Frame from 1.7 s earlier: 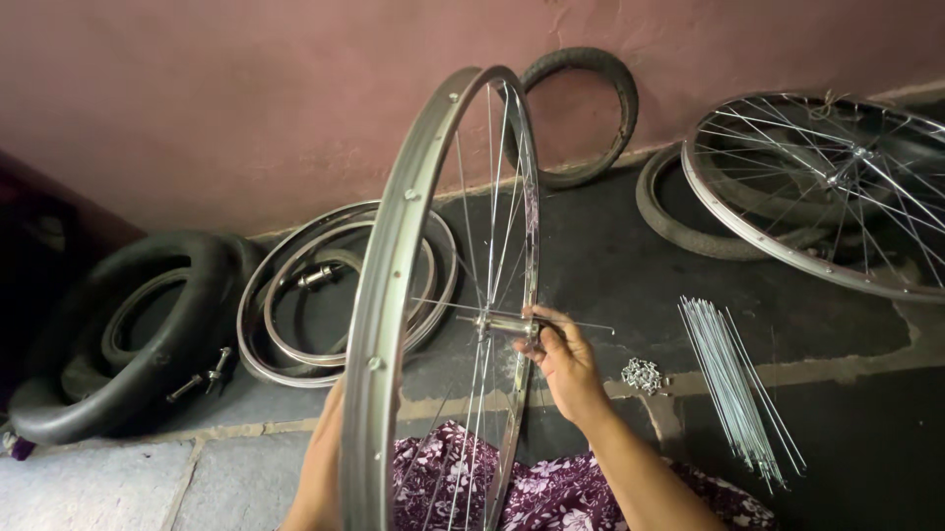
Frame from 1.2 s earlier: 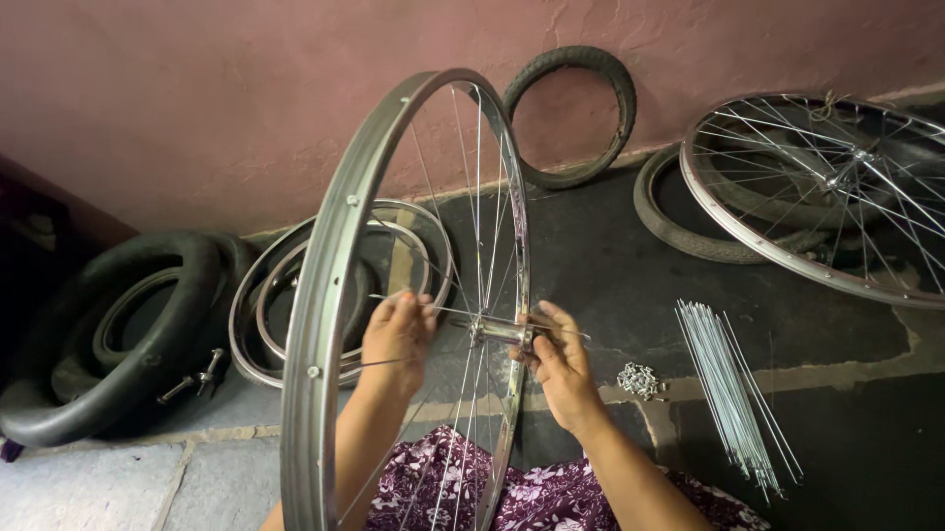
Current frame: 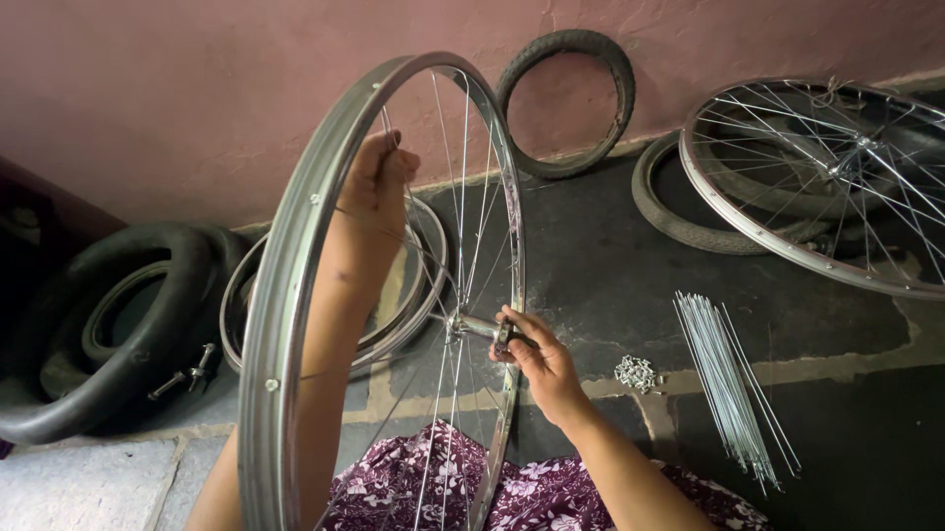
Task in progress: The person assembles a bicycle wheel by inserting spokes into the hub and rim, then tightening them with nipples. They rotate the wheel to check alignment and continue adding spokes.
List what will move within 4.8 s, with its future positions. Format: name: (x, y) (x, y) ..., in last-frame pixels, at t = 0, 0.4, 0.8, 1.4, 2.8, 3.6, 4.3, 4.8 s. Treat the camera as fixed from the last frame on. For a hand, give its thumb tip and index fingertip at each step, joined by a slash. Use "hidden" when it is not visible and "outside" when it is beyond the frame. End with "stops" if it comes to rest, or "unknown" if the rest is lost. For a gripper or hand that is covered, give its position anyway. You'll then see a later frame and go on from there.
partly laced bicycle wheel: (421, 317) (423, 317) (427, 319) (426, 317) (479, 289) (515, 259) stops
thin metal spoke: (421, 251) (412, 252) (393, 337) (372, 323) hidden hidden hidden hidden
left hand: (406, 155)/(401, 145) (344, 221)/(370, 189) (289, 408)/(334, 346) (290, 358)/(291, 247) (352, 167)/(364, 110) (477, 68)/(496, 36) (452, 36)/(481, 50) (480, 54)/(502, 47)
right hand: (513, 343)/(507, 311) (515, 341)/(508, 308) (508, 333)/(507, 310) (505, 327)/(494, 319) (488, 308)/(476, 307) (552, 265)/(538, 249) (520, 274)/(520, 264) (533, 275)/(531, 259)

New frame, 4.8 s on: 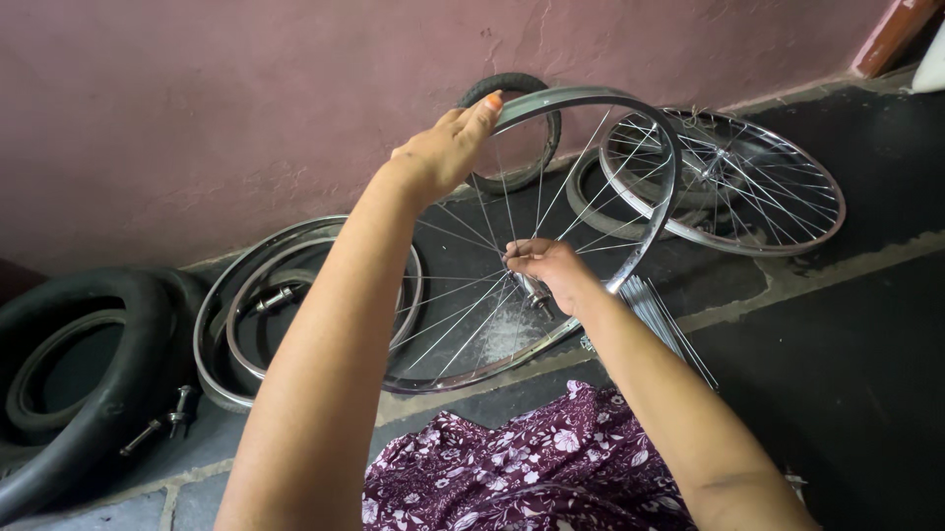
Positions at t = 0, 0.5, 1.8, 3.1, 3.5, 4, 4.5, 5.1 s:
partly laced bicycle wheel: (509, 254) (507, 256) (495, 291) (448, 319) (423, 304) (437, 278) (448, 276) (448, 274)
left hand: (494, 105)/(492, 96) (490, 109)/(485, 96) (406, 243)/(426, 259) (346, 453)/(378, 425) (320, 437)/(343, 419) (343, 371)/(369, 355) (362, 316)/(389, 306) (377, 354)/(411, 342)
right hand: (512, 264)/(508, 253) (512, 264)/(510, 254) (534, 298)/(521, 291) (621, 356)/(615, 342) (599, 371)/(600, 370) (586, 365)/(586, 364) (533, 378)/(530, 375) (499, 403)/(500, 404)

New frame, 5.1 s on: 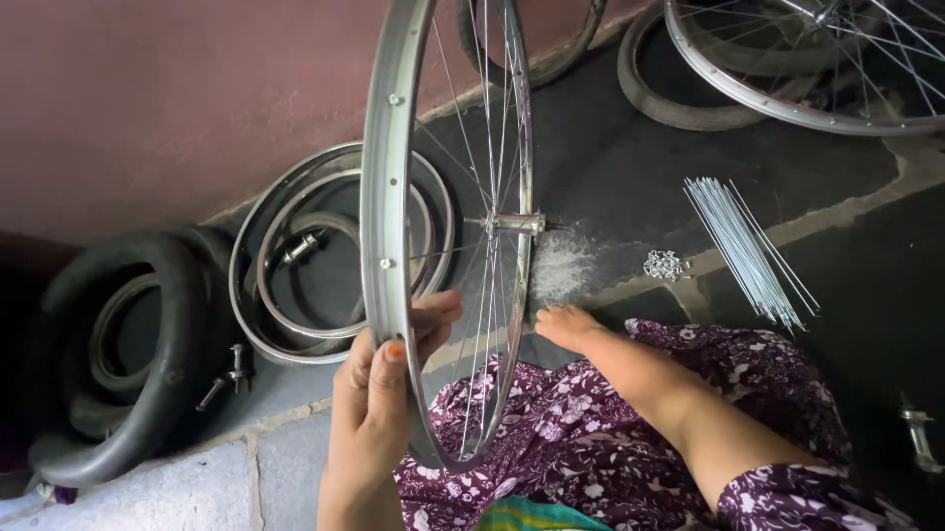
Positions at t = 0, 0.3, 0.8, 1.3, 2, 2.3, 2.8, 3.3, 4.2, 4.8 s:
partly laced bicycle wheel: (465, 224) (467, 222) (471, 220) (481, 217) (524, 260) (522, 253) (522, 264) (535, 286) (527, 281) (524, 283)
small metal spoke nipple: hidden hidden (688, 263) hidden hidden hidden hidden (635, 368) (623, 366) (614, 360)
left hand: (388, 342)/(430, 314) (386, 346)/(427, 315) (388, 340)/(428, 306) (454, 286)/(482, 265) (597, 330)/(607, 319) (601, 317)/(605, 316) (585, 328)/(594, 319) (592, 321)/(601, 308) (594, 320)/(605, 307) (586, 323)/(600, 306)
right hand: (543, 328)/(543, 329) (570, 316)/(567, 316) (689, 253)/(690, 248) (609, 352)/(610, 344) (618, 489)/(618, 479) (619, 489)/(622, 480) (658, 492)/(666, 486) (654, 379)/(651, 366) (630, 375)/(632, 365) (624, 372)/(625, 357)

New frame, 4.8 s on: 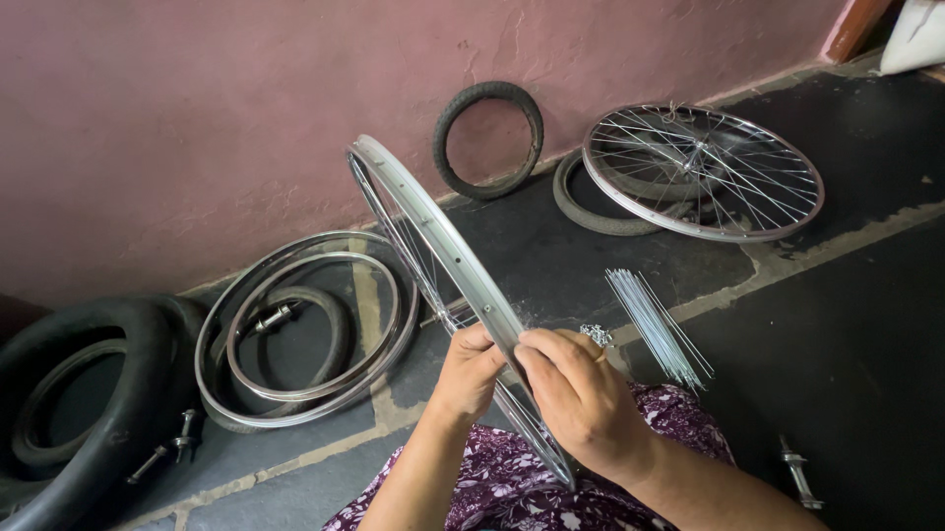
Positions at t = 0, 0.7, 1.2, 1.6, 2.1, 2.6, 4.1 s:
left hand: (510, 348)/(522, 339) (507, 356)/(517, 343) (515, 360)/(524, 354) (514, 362)/(526, 357) (516, 369)/(525, 362) (519, 365)/(529, 362) (483, 321)/(491, 319)
right hand: (526, 361)/(522, 342) (524, 379)/(518, 353) (565, 435)/(576, 385) (567, 440)/(565, 395) (568, 443)/(561, 401) (566, 441)/(561, 400) (565, 446)/(553, 406)

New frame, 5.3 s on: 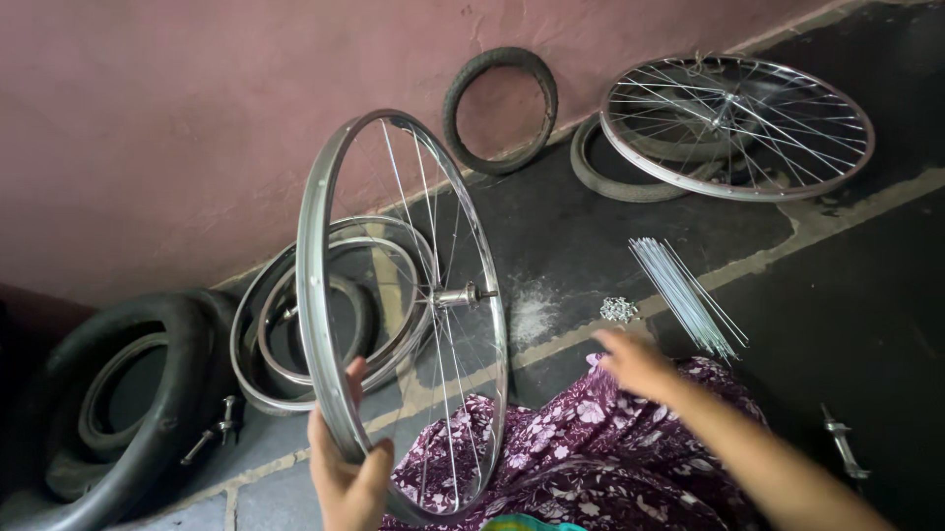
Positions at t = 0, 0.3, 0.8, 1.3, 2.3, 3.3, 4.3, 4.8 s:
partly laced bicycle wheel: (416, 302) (435, 299) (430, 290) (403, 295) (387, 305) (400, 302) stops
thin metal spoke: hidden hidden hidden hidden (658, 252) (531, 304) stops
left hand: (383, 451)/(339, 374) (436, 487)/(405, 448) (401, 456)/(353, 406) (358, 472)/(302, 415) (324, 480)/(269, 421) (335, 485)/(285, 425) (342, 482)/(292, 426) (345, 484)/(298, 423)
right hand: (600, 363)/(595, 337) (678, 331)/(690, 312) (680, 334)/(693, 319) (718, 322)/(720, 323) (698, 314)/(702, 308) (609, 314)/(603, 307) (617, 316)/(611, 311) (607, 312)/(602, 308)

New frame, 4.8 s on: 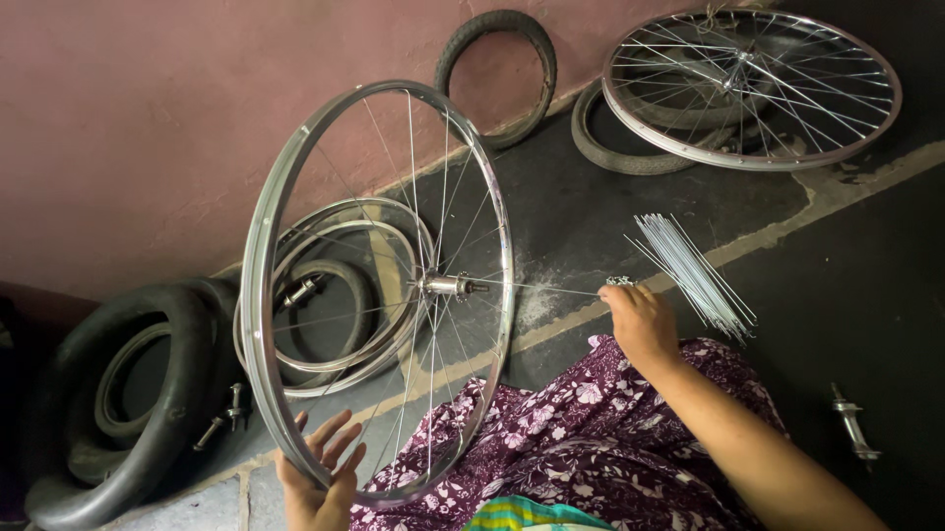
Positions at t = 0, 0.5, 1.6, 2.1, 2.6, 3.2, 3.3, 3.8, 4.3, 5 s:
partly laced bicycle wheel: (399, 286) (415, 279) (434, 283) (419, 284) (419, 284) (410, 295) (405, 296) (402, 294) (422, 289) (422, 276)
thin metal spoke: (529, 286) (437, 267) (403, 279) (391, 256) (397, 255) hidden hidden hidden hidden hidden
left hand: (345, 474)/(296, 416) (378, 464)/(332, 413) (356, 267)/(352, 260) (345, 212)/(329, 226) (345, 199)/(360, 199) (287, 296)/(307, 256) (264, 344)/(297, 291) (351, 413)/(340, 382) (385, 456)/(388, 402) (380, 451)/(385, 431)
right hand: (608, 293)/(603, 289) (520, 272)/(518, 267) (464, 288)/(482, 234) (455, 291)/(466, 261) (453, 292)/(464, 265) (445, 284)/(445, 276) (448, 285)/(446, 277) (454, 293)/(447, 288) (530, 277)/(527, 249) (637, 304)/(638, 296)

